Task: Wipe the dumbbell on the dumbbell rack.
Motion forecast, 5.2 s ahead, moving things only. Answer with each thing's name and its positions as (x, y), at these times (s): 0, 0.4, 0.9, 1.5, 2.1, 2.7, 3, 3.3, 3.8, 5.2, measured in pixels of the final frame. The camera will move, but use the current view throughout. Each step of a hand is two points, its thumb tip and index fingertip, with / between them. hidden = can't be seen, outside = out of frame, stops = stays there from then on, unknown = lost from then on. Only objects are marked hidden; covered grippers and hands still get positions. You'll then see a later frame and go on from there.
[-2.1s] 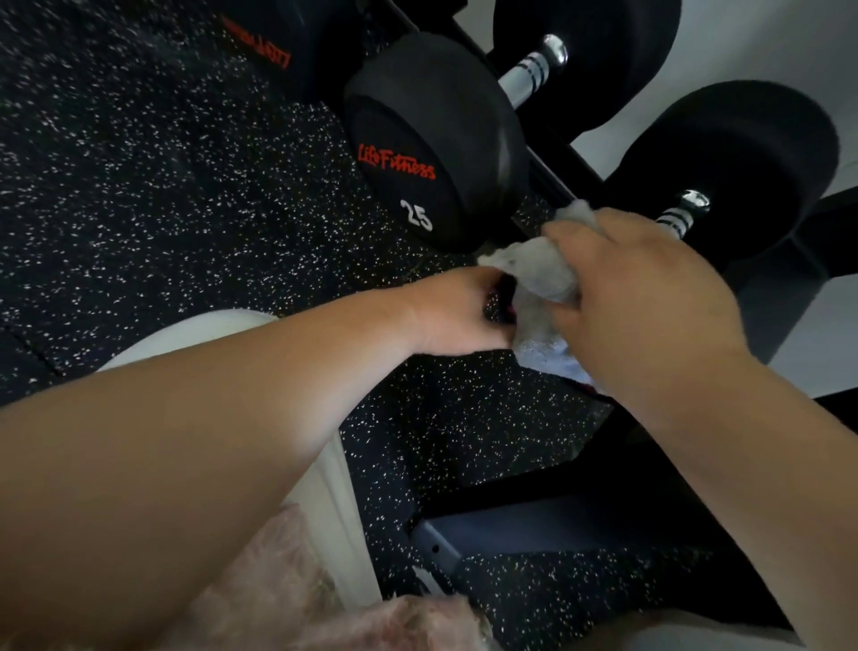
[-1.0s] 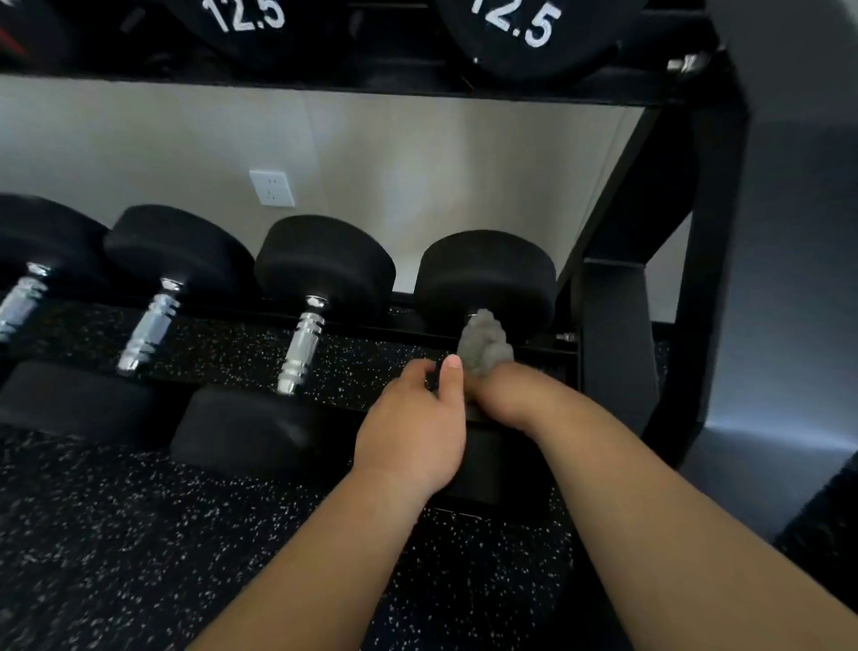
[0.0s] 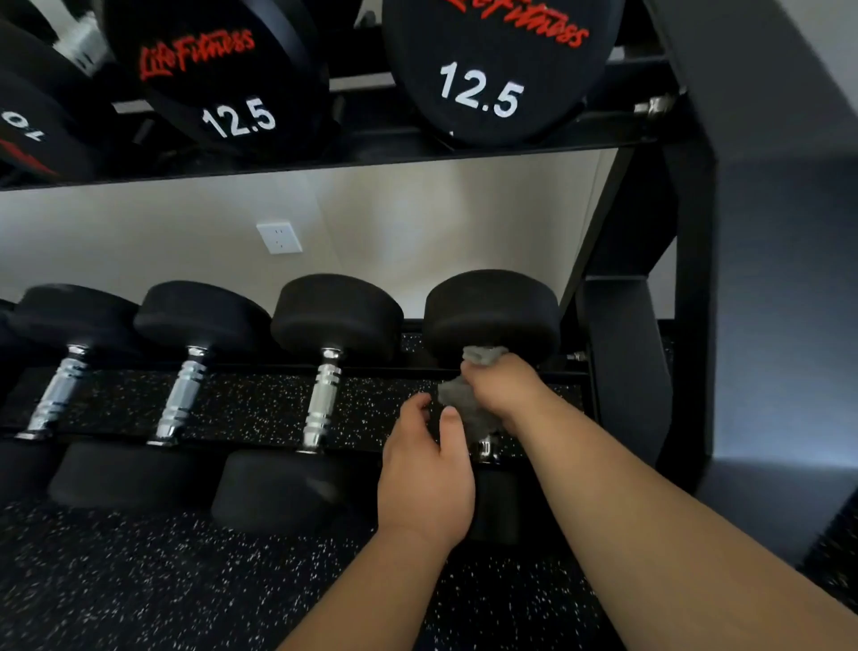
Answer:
gray cleaning cloth: (469, 391) (488, 418) (459, 295) (494, 285) (433, 285) (369, 263) (314, 318) (283, 318) (296, 314) (299, 401)
left hand: (449, 408)/(435, 387) (440, 412)/(431, 395) (323, 430)/(319, 432) (312, 428)/(314, 433) (311, 423)/(309, 433) (305, 427)/(307, 438) (291, 426)/(292, 443) (291, 423)/(291, 439) (289, 420)/(289, 437) (267, 424)/(250, 421)
right hand: (466, 362)/(473, 378) (483, 422)/(487, 428) (451, 297)/(490, 274) (516, 293)/(514, 289) (429, 306)/(440, 299) (359, 267)/(371, 264) (309, 347)/(307, 298) (278, 328)/(285, 303) (296, 333)/(294, 293) (288, 414)/(314, 409)

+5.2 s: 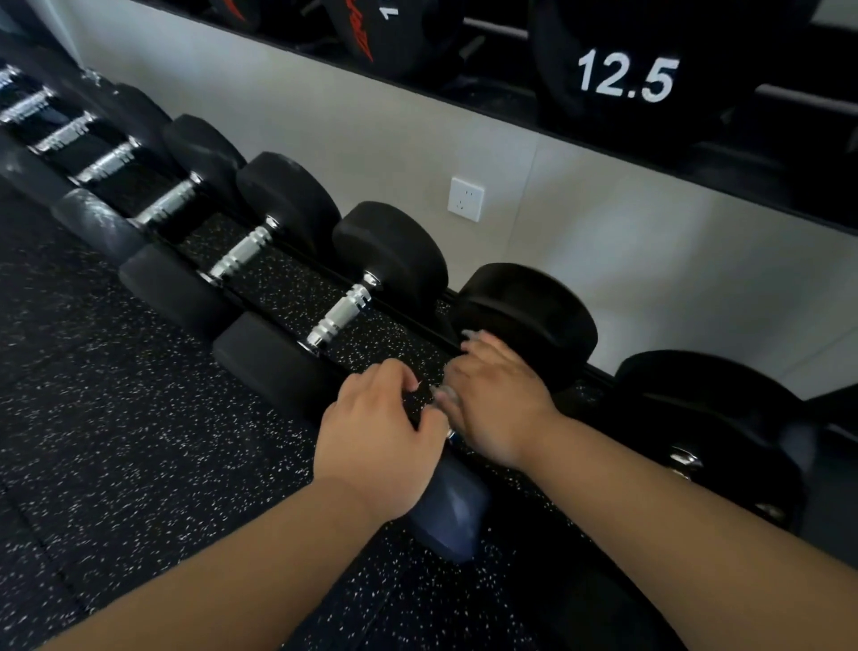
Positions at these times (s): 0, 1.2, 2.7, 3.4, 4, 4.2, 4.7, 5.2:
gray cleaning cloth: (449, 383) (453, 481) (321, 447) (408, 531) (384, 504) (366, 512) (381, 267) (361, 259)
left hand: (431, 401)/(417, 388) (407, 381)/(413, 351) (263, 476)/(264, 409) (333, 350)/(326, 321) (328, 336)/(323, 324) (315, 297)/(300, 299) (311, 304)/(306, 318) (312, 309)/(308, 333)
right hand: (439, 392)/(453, 396) (455, 433)/(452, 417) (312, 450)/(343, 435) (415, 610)/(391, 537) (368, 551)/(409, 435) (352, 425)/(361, 408) (360, 189)/(371, 210) (339, 197)/(349, 213)

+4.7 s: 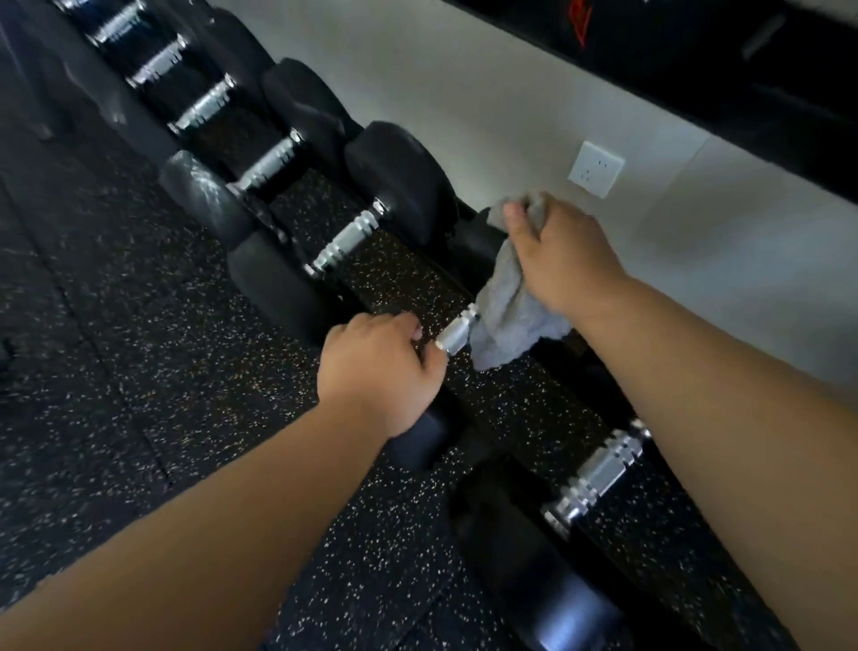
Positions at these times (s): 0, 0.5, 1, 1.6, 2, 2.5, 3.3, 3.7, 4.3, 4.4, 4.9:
gray cleaning cloth: (513, 298) (489, 284) (474, 263) (462, 235) (462, 236) (467, 217) (464, 253) (506, 253) (488, 240) (481, 242) (500, 236)
left hand: (431, 341)/(418, 343) (431, 345)/(420, 362) (431, 354)/(422, 365) (432, 359)/(418, 366) (433, 357)/(421, 365) (439, 360)/(422, 357) (437, 358)/(414, 345) (437, 361)/(413, 354) stops
right hand: (506, 204)/(508, 221) (472, 203)/(477, 216) (462, 206)/(479, 220) (439, 233)/(469, 201) (480, 189)/(502, 222) (480, 208)/(457, 207) (454, 276)/(444, 241) (521, 217)/(526, 214) (464, 203)/(495, 240) (441, 214)/(475, 230) (499, 214)/(519, 226)

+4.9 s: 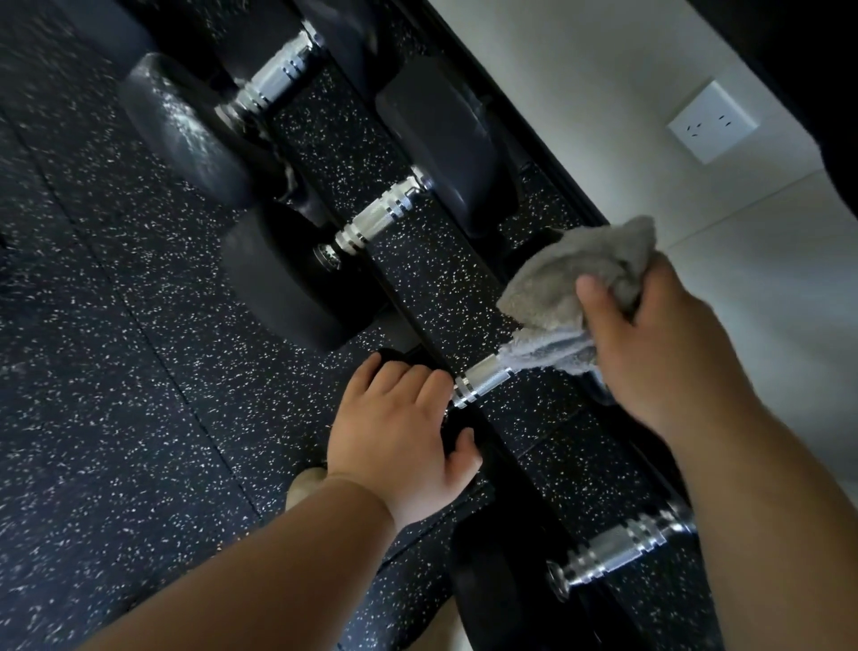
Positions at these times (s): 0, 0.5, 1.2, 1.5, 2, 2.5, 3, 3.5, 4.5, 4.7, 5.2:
gray cleaning cloth: (572, 295) (550, 348) (533, 412) (503, 433) (484, 461) (517, 354) (517, 337) (665, 404) (645, 365) (628, 383) (395, 504)
left hand: (468, 434)/(442, 405) (467, 432)/(441, 399) (461, 429)/(453, 414) (409, 252)/(404, 255) (586, 264)/(590, 249) (675, 347)/(675, 339) (661, 338)/(656, 334) (660, 337)/(662, 335) (672, 337)/(678, 331) (674, 334)/(673, 331) (671, 320)/(678, 331)
right hand: (580, 279)/(600, 278) (550, 403)/(542, 332) (561, 418)/(556, 431) (541, 455)/(507, 474) (526, 485)/(513, 482) (487, 358)/(501, 372) (496, 343)/(511, 362) (653, 392)/(662, 370) (657, 367)/(687, 369) (658, 398)/(653, 375) (372, 498)/(400, 467)

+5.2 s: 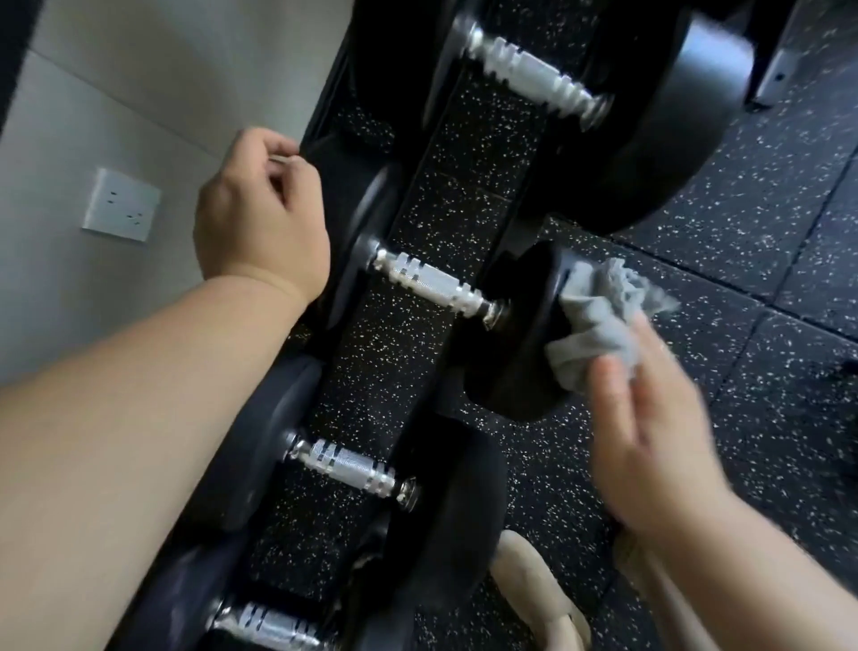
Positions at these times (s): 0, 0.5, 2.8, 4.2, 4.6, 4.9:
gray cleaning cloth: (601, 319) (571, 310) (581, 357) (581, 374) (569, 330) (561, 362)
black 22.5 dumbbell with chrome handle: (432, 283) (432, 283) (448, 295) (442, 286) stops
left hand: (281, 158)/(294, 144) (278, 168)/(292, 154) (509, 296)/(477, 307) (514, 272)/(471, 282) (488, 267)/(469, 282) (508, 261)/(475, 274)
right hand: (607, 348)/(564, 331) (558, 352)/(538, 297) (564, 356)/(593, 307) (499, 390)/(604, 331) (512, 329)/(603, 279) (484, 370)/(600, 304)

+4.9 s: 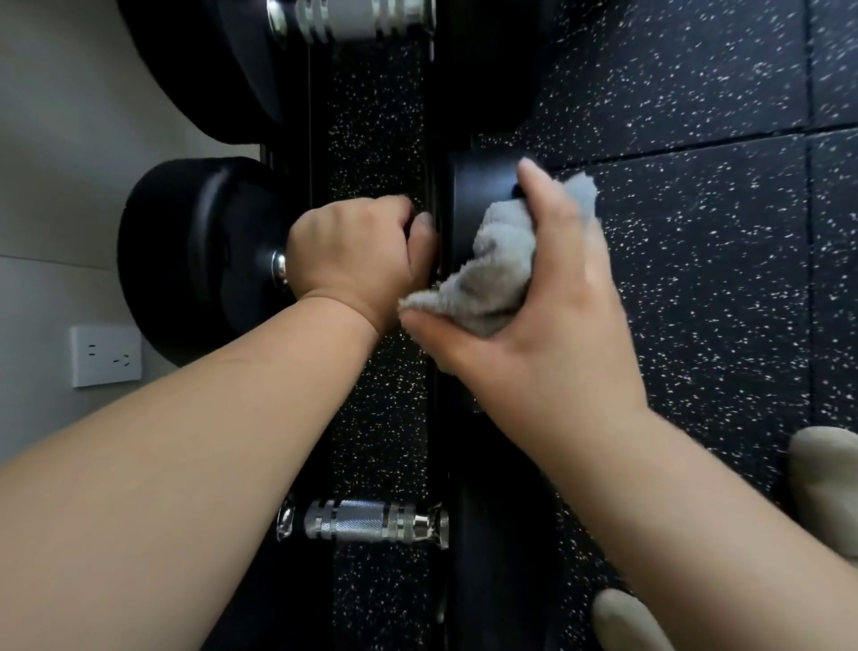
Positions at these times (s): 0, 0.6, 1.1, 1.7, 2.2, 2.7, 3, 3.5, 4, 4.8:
gray cleaning cloth: (499, 262) (553, 405) (490, 618) (461, 585) (454, 577) (484, 585) (457, 570) (430, 512) (448, 511) (504, 612)
black 22.5 dumbbell with chrome handle: (355, 264) (355, 267) (349, 290) stops
left hand: (419, 202)/(396, 237) (411, 269)/(400, 244) (241, 483)/(249, 438) (254, 512)/(239, 450) (257, 517)/(242, 447) (254, 515)/(240, 451) (254, 520)/(243, 461) (256, 526)/(250, 472) (253, 522)/(248, 473) (245, 518)/(248, 471)
right hand: (406, 317)/(511, 169) (560, 448)/(535, 424) outside/(526, 522) (457, 649)/(479, 512) (465, 635)/(436, 533) outside/(460, 551) outside/(395, 558) (427, 540)/(428, 437) (445, 500)/(465, 413) outside/(521, 552)

